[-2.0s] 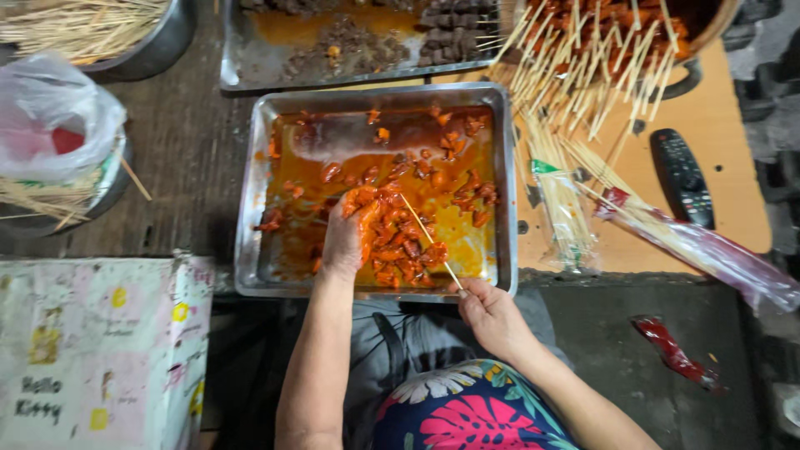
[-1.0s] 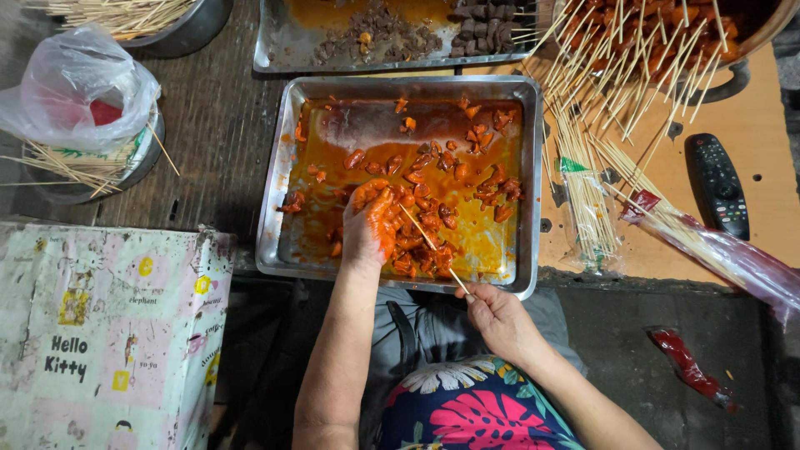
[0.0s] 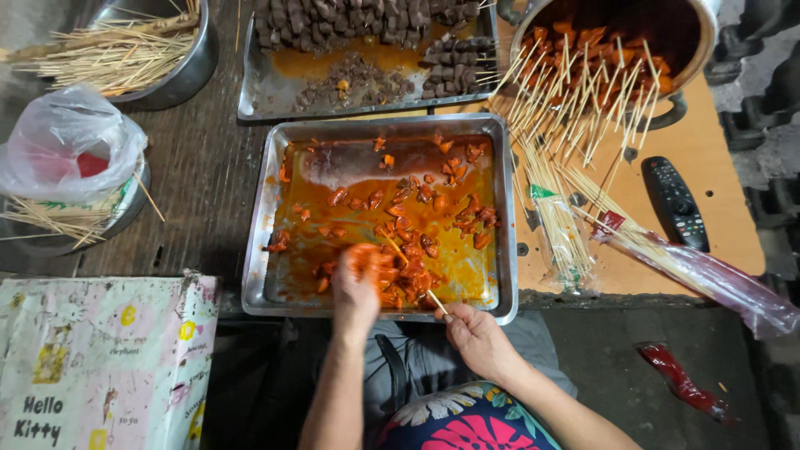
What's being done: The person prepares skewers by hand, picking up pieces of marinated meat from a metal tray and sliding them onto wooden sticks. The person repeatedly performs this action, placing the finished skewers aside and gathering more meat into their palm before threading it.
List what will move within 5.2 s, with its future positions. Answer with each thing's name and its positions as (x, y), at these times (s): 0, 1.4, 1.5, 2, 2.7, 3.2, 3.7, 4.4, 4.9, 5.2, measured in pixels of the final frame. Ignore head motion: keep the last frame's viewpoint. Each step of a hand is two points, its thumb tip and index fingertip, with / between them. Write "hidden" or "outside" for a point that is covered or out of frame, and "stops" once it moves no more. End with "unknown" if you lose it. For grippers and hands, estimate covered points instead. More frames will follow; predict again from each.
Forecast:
wooden skewer: (414, 270) (403, 290) (404, 289) (402, 291) (396, 296) (396, 293) (388, 283) (427, 271) (426, 272) (413, 282)
orange marinated meat piece: (338, 196) (338, 196) (338, 196) (338, 196) (338, 196) (338, 196) (338, 196) (344, 202) (339, 227) (339, 230)
left hand: (376, 262)/(374, 253) (359, 240)/(361, 226) (361, 243)/(364, 231) (356, 249)/(351, 233) (344, 241)/(350, 238) (355, 241)/(361, 234) (368, 256)/(373, 247) (357, 223)/(363, 214) (347, 226)/(347, 220) (345, 234)/(347, 220)
right hand: (449, 320)/(435, 321) (443, 335)/(431, 336) (441, 332)/(430, 335) (438, 334)/(425, 334) (440, 338)/(428, 338) (433, 334)/(422, 336) (429, 328)/(418, 332) (464, 322)/(453, 310) (462, 318)/(453, 313) (454, 325)/(447, 317)

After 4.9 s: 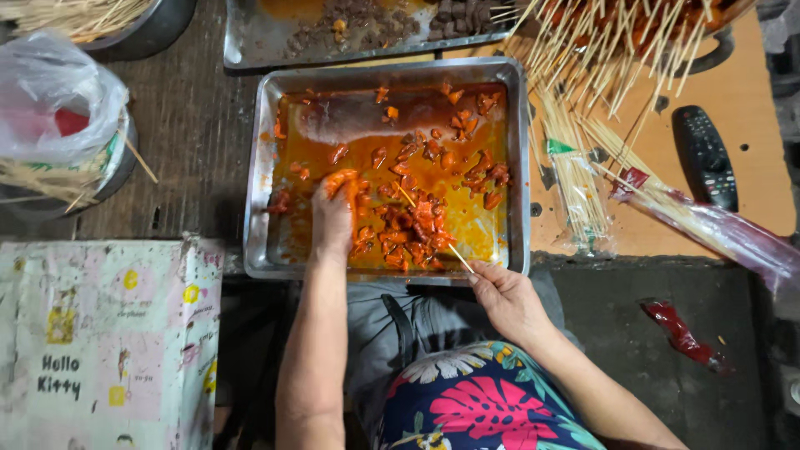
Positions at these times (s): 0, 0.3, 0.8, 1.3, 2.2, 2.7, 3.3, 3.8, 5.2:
wooden skewer: (436, 230) (422, 241) (419, 248) (413, 250) (406, 247) (421, 249) (459, 223) (438, 235) (405, 253)
orange marinated meat piece: (342, 181) (342, 187) (341, 191) (348, 199) hidden hidden hidden hidden hidden
left hand: (352, 180)/(351, 173) (349, 190)/(351, 174) (349, 189)/(347, 178) (356, 196)/(355, 186) (344, 217)/(342, 200) (384, 222)/(388, 210) (323, 209)/(326, 201) (340, 232)/(341, 221) (360, 222)/(359, 213)
right hand: (473, 279)/(463, 273) (465, 286)/(457, 277) (462, 290)/(451, 280) (454, 291)/(444, 279) (447, 290)/(435, 286) (455, 294)/(441, 288) (495, 278)/(483, 272) (475, 284)/(463, 282) (462, 302)/(449, 295)

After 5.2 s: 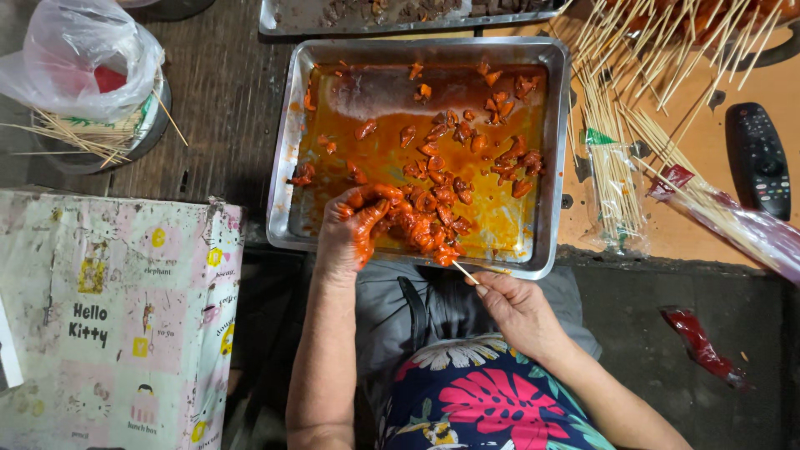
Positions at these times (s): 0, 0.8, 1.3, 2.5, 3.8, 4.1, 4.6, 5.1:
wooden skewer: (428, 238) (471, 200) outside hidden hidden hidden hidden hidden
wooden skewer: hidden hidden hidden hidden (559, 277) (526, 270) (445, 234) (459, 232)
left hand: (385, 203)/(385, 193) (392, 214)/(389, 194) (409, 233)/(404, 214) (411, 226)/(406, 212) (393, 195)/(389, 177) (317, 186)/(315, 174) (360, 168)/(358, 157) (359, 155)/(359, 142)
right hand: (481, 291)/(468, 283) (518, 266)/(504, 259) outside (660, 165)/(649, 160) (561, 267)/(560, 261) (528, 299)/(522, 296) (484, 287)/(476, 282) (498, 289)/(491, 287)

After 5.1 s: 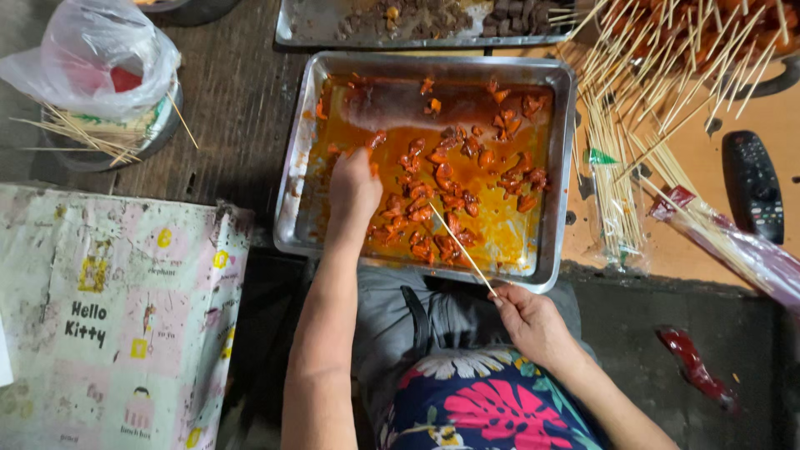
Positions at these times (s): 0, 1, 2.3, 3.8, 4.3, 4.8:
wooden skewer: (464, 251) (436, 235) (419, 249) (450, 214) (434, 230) (452, 228)
glossy red marinated meat piece: (375, 141) (362, 177) (365, 197) hidden hidden hidden
left hand: (370, 174)/(370, 161) (360, 172)/(365, 159) (361, 189)/(371, 182) (380, 231)/(383, 211) (362, 230)/(364, 222) (372, 226)/(368, 210)
right hand: (501, 308)/(494, 306) (478, 288)/(469, 284) (456, 293)/(448, 287) (481, 267)/(474, 269) (469, 278)/(462, 279) (484, 279)/(476, 280)

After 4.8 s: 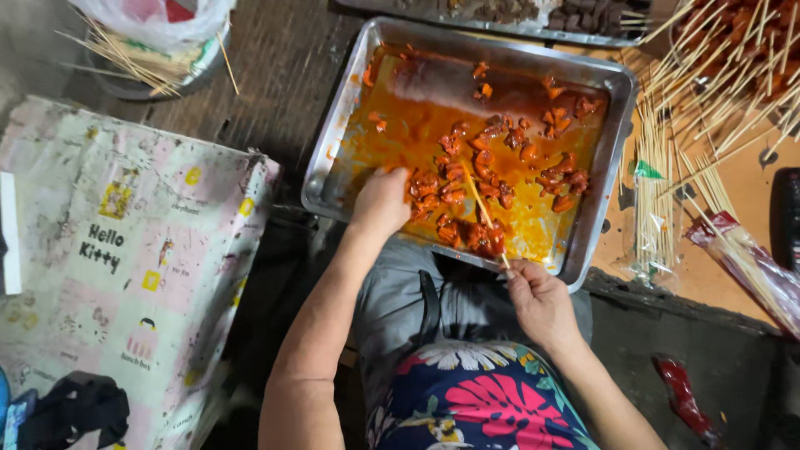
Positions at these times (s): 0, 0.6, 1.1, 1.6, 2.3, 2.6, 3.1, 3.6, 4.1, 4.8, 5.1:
wooden skewer: (486, 216) (491, 221) (492, 220) (479, 225) (527, 224) (525, 228) (487, 237) (481, 241) (483, 226) (613, 228) (580, 218)
left hand: (403, 200)/(403, 182) (417, 178)/(417, 169) (426, 170)/(426, 163) (427, 143)/(437, 142) (428, 194)/(432, 176) (465, 205)/(467, 196) (451, 156)/(460, 154) (448, 160)/(450, 153) (474, 196)/(477, 189) (578, 200)/(583, 192) (534, 186)/(537, 182)
right hand: (510, 274)/(501, 273) (514, 276)/(506, 273) (514, 278)/(505, 274) (507, 281)/(497, 277) (547, 283)/(538, 279) (543, 288)/(536, 284) (517, 294)/(508, 290) (509, 291)/(500, 285) (504, 285)/(493, 284) (617, 292)/(603, 286) (589, 283)/(576, 280)

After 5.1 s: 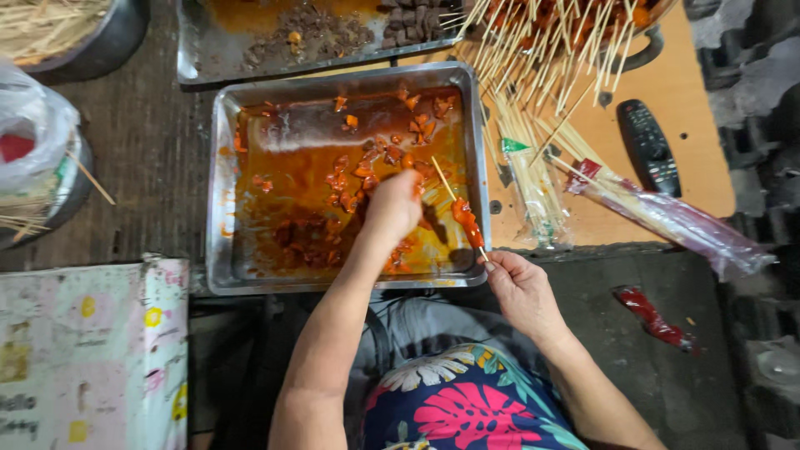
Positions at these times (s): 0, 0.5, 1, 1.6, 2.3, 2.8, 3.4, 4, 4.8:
wooden skewer: (460, 210) (404, 243) (392, 250) (471, 199) (455, 205) (464, 203) (399, 246) (389, 248) (382, 255)
left hand: (417, 192)/(419, 187) (346, 182)/(351, 173) (360, 210)/(363, 197) (393, 172)/(406, 147) (375, 178)/(378, 158) (364, 231)/(368, 219) (333, 190)/(335, 177) (350, 205)/(348, 190) (342, 203)/(353, 197)
right hand: (489, 266)/(478, 266) (447, 292)/(439, 290) (429, 292)/(419, 290) (496, 261)/(483, 257) (484, 261)/(474, 260) (489, 263)/(479, 261) (446, 294)/(437, 293) (442, 296)/(431, 293) (423, 299)/(415, 299)

